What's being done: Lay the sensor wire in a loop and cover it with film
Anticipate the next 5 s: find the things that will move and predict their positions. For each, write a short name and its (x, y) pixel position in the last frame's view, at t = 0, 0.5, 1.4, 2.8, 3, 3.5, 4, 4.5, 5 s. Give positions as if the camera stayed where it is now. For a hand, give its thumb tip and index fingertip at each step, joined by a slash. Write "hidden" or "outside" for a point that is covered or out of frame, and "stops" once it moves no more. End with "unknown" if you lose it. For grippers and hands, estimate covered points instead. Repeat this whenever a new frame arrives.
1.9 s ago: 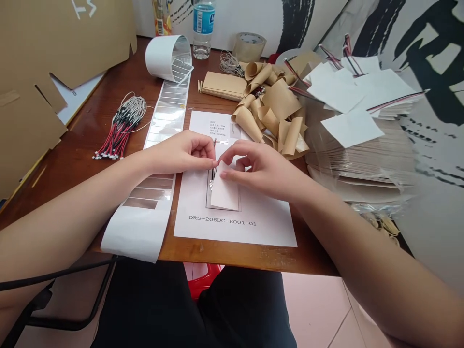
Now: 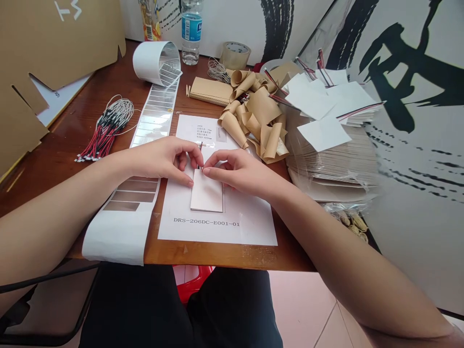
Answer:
left hand: (193, 186)/(198, 170) (194, 187)/(199, 173) (191, 182)/(198, 174) (197, 176)/(194, 176) (198, 177)/(194, 176) (197, 175)/(192, 177) (200, 179)/(194, 177) stops
right hand: (200, 174)/(205, 178) (200, 171)/(210, 177) (200, 194)/(204, 181) (200, 187)/(206, 182) (199, 186)/(206, 182) (199, 183)/(206, 183) (200, 184)/(207, 183) stops

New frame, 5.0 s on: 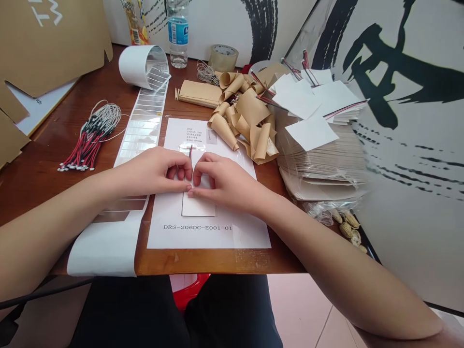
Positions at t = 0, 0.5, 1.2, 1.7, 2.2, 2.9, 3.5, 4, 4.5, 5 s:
left hand: (192, 187)/(186, 184) (190, 185)/(185, 184) (190, 185)/(182, 186) (190, 184)/(181, 186) (189, 184)/(179, 186) (191, 186)/(178, 187) (191, 185)/(180, 187) (192, 186)/(180, 188) stops

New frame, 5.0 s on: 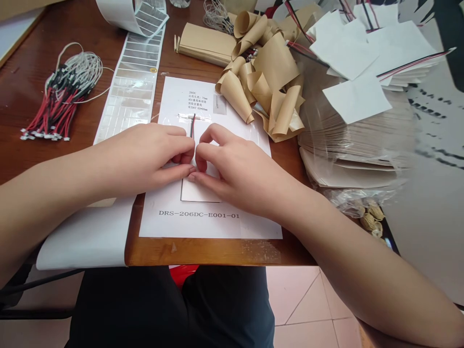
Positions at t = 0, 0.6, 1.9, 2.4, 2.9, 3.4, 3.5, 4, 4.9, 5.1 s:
white rectangular film sheet: (199, 189) (200, 189) (199, 190) (201, 193) (202, 178) stops
left hand: (189, 169)/(173, 170) (189, 169)/(174, 172) (187, 171)/(173, 174) (188, 185)/(170, 185) (188, 188)/(167, 180) (190, 165)/(156, 160) (192, 156)/(155, 153) (174, 107)/(167, 131) (152, 120)/(153, 135) (183, 145)/(190, 147)
right hand: (192, 172)/(199, 172) (192, 172)/(201, 174) (192, 173)/(200, 173) (194, 173)/(205, 177) (200, 145)/(208, 155) (205, 136)/(213, 145) (210, 133)/(211, 141) (208, 109)/(226, 132) (270, 35)/(290, 121) (229, 90)/(276, 129)

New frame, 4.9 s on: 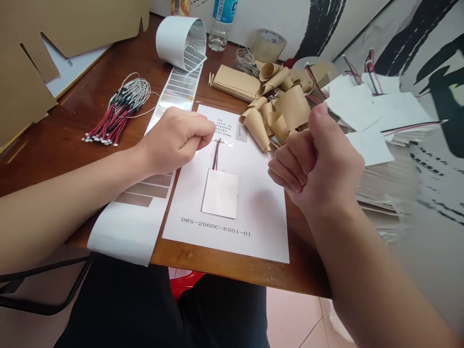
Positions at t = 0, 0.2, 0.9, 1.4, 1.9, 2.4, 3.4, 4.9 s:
left hand: (193, 140)/(193, 152) (214, 163)/(217, 164) (219, 173)/(228, 150) (207, 155)/(214, 157) (214, 156)/(216, 154) (216, 157)/(217, 155) stops
right hand: (301, 99)/(310, 160) (262, 128)/(296, 163) (233, 160)/(226, 168) (227, 167)/(222, 172) (222, 171)/(221, 170) (215, 175)/(226, 175) (221, 174)/(234, 179) (226, 183)/(229, 169)

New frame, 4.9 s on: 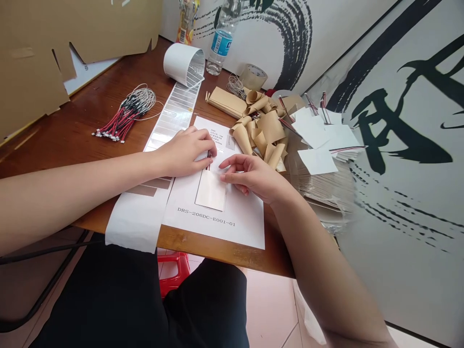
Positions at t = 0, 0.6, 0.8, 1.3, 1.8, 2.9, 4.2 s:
red and black sensor wire: (209, 161) (209, 155) (210, 154) (209, 154) (209, 160) (215, 149) (218, 144)
left hand: (211, 160)/(213, 158) (215, 162)/(214, 153) (217, 167)/(214, 151) (215, 166)/(212, 152) (216, 145)/(216, 139) (215, 177)/(215, 167) (217, 174)/(210, 160)
right hand: (217, 179)/(220, 169) (217, 182)/(218, 170) (215, 184)/(229, 175) (217, 182)/(239, 174) (214, 183)/(238, 174) (219, 182)/(230, 170) (212, 179)/(223, 177)

